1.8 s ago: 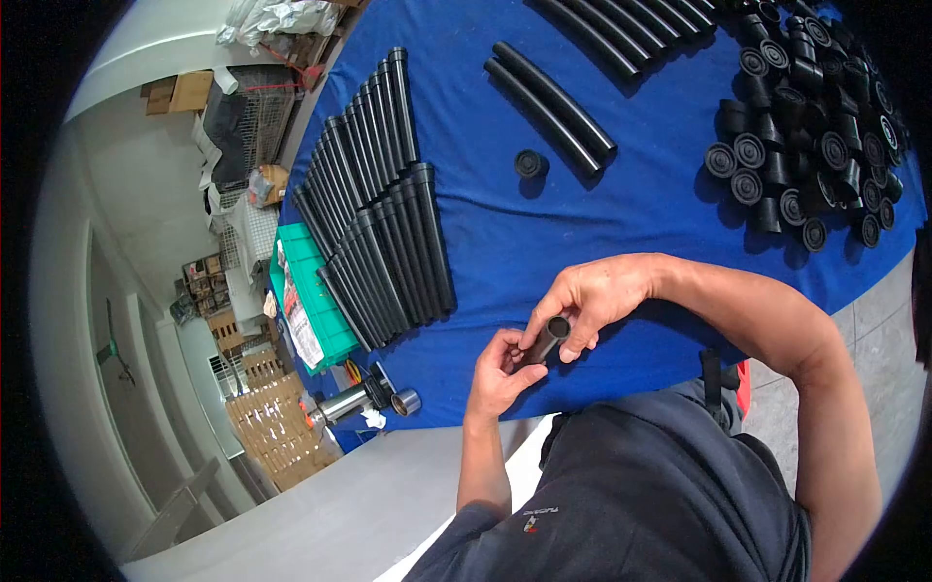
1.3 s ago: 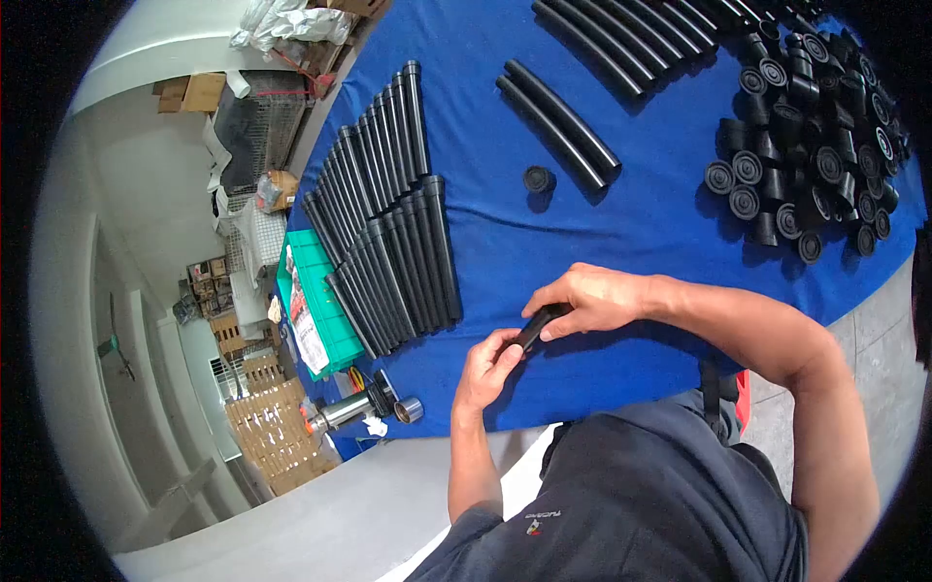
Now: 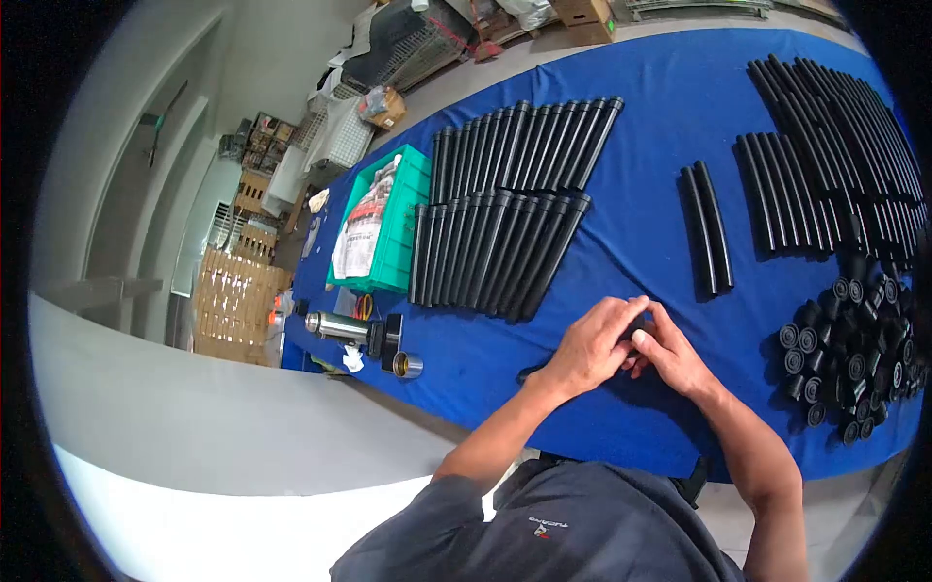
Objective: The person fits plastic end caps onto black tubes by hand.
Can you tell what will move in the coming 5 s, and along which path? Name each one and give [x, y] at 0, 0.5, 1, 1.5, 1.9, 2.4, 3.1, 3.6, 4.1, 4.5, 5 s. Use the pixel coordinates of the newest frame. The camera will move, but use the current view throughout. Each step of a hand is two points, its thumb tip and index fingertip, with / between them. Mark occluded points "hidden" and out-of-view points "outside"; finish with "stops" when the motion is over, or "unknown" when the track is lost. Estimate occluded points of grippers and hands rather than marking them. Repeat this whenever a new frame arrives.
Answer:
black plastic tube: [580, 356] [578, 362] [577, 361] [565, 344] [555, 344] [557, 341] [564, 342] [576, 347] [593, 334] stops
left hand: [627, 342]/[643, 297] [614, 378]/[632, 374] [590, 362]/[600, 345] [573, 343]/[577, 326] [579, 347]/[579, 329] [580, 345]/[582, 330] [582, 343]/[587, 329] [572, 352]/[577, 334] [610, 393]/[609, 375] [593, 354]/[586, 328] [591, 352]/[583, 331]
right hand: [634, 331]/[629, 308] [635, 330]/[628, 328] [646, 324]/[634, 326] [630, 354]/[620, 329] [626, 360]/[623, 331] [629, 361]/[623, 333] [628, 360]/[627, 331] [627, 363]/[629, 341] [634, 350]/[636, 327] [636, 357]/[636, 333] [635, 353]/[635, 320]

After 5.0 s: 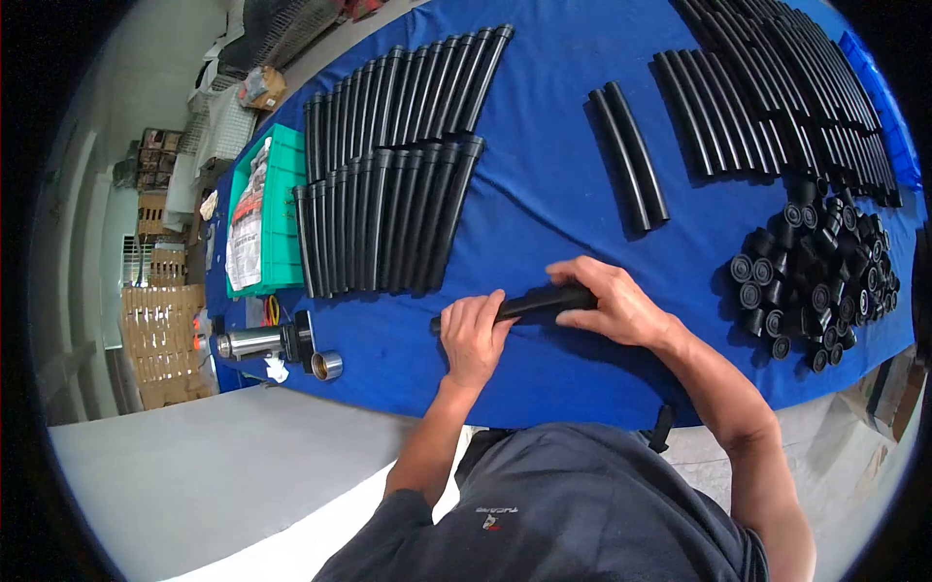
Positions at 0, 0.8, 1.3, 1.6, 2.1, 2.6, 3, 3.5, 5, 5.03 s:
black plastic tube: [514, 306] [518, 310] [506, 274] [506, 275] [506, 271] [506, 276] [508, 276] [510, 271] stops
left hand: [513, 316]/[499, 295] [519, 331]/[523, 293] [511, 286]/[509, 256] [510, 287]/[506, 262] [511, 279]/[506, 256] [504, 285]/[503, 262] [504, 285]/[502, 262] [504, 281]/[505, 258] stops
right hand: [565, 314]/[557, 276] [566, 315]/[567, 293] [567, 309]/[569, 283] stops

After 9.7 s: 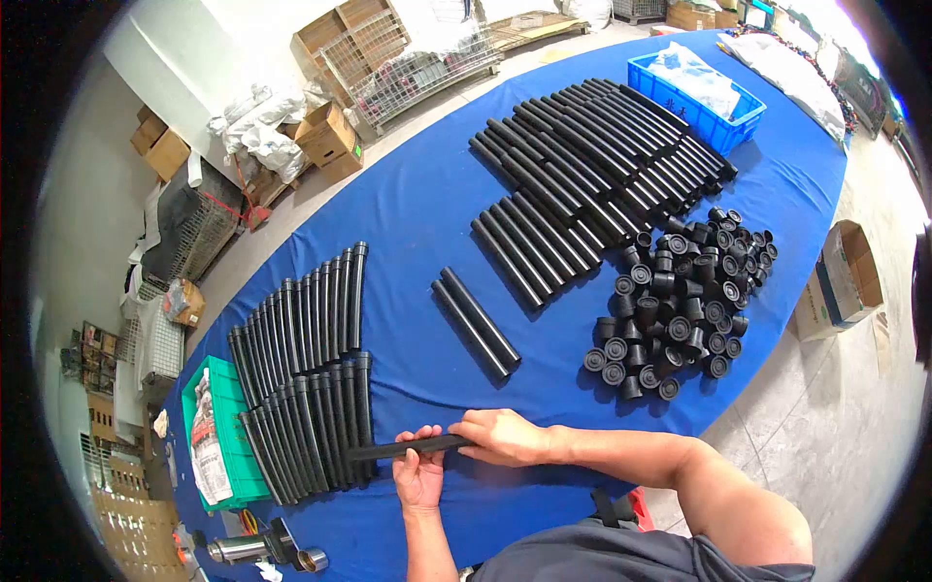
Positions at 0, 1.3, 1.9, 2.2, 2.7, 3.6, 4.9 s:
right hand: [456, 453]/[448, 424] [456, 452]/[450, 427] [451, 446]/[446, 423] [458, 446]/[453, 424] [463, 453]/[462, 442] stops

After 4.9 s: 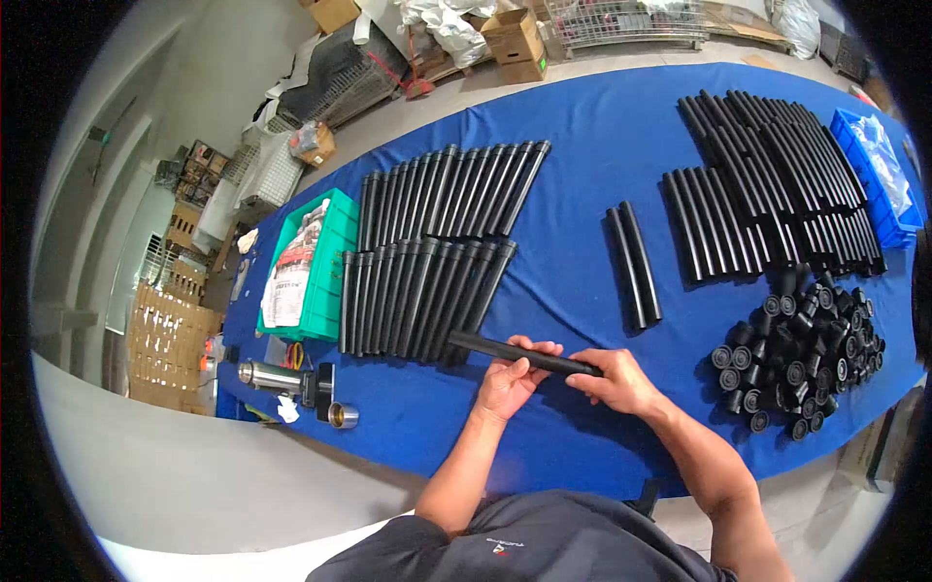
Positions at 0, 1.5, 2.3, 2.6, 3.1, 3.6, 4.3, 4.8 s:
black plastic tube: [526, 355] [517, 389] [460, 182] [456, 166] [454, 179] [451, 188] hidden hidden
black plastic end cap: [590, 371] [590, 396] [477, 148] [466, 129] [466, 144] [465, 147] hidden hidden
left hand: [524, 362]/[527, 345] [421, 357]/[421, 341] [461, 216]/[447, 202] [463, 178]/[446, 166] [450, 182]/[444, 176] [458, 187]/[441, 177] [613, 244]/[606, 224] [783, 364]/[795, 340]
right hand: [571, 380]/[570, 366] [579, 409]/[572, 396] [577, 380]/[570, 344] [578, 380]/[570, 348] [578, 377]/[571, 348] [578, 375]/[569, 350] [572, 405]/[580, 403] [570, 400]/[577, 399]

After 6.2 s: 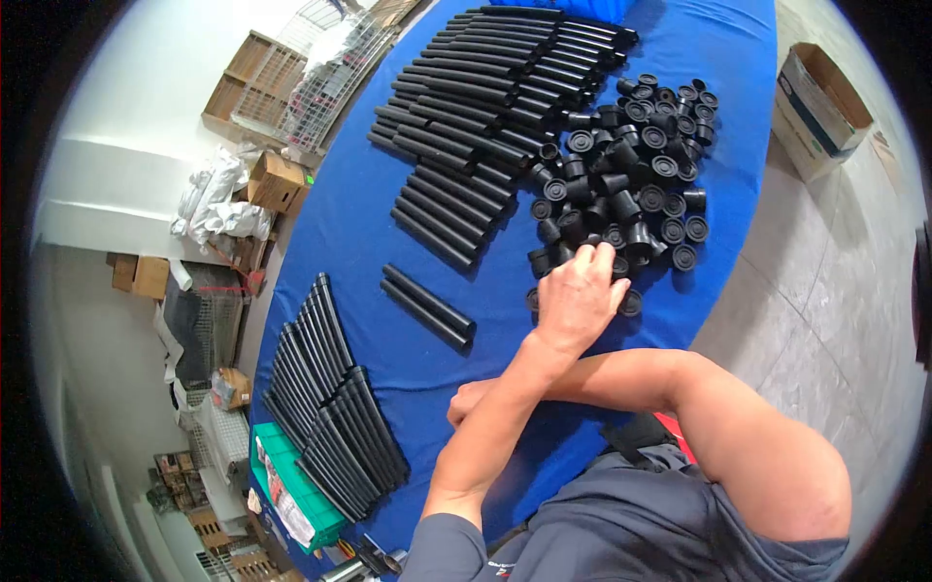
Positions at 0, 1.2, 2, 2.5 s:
black plastic end cap: hidden [487, 322] [442, 416] hidden
left hand: [627, 284]/[606, 257] [497, 321]/[493, 310] [457, 417]/[431, 405] [412, 343]/[404, 322]
right hand: [473, 438]/[471, 429] [468, 444]/[466, 431] [441, 420]/[438, 410] [462, 406]/[439, 399]

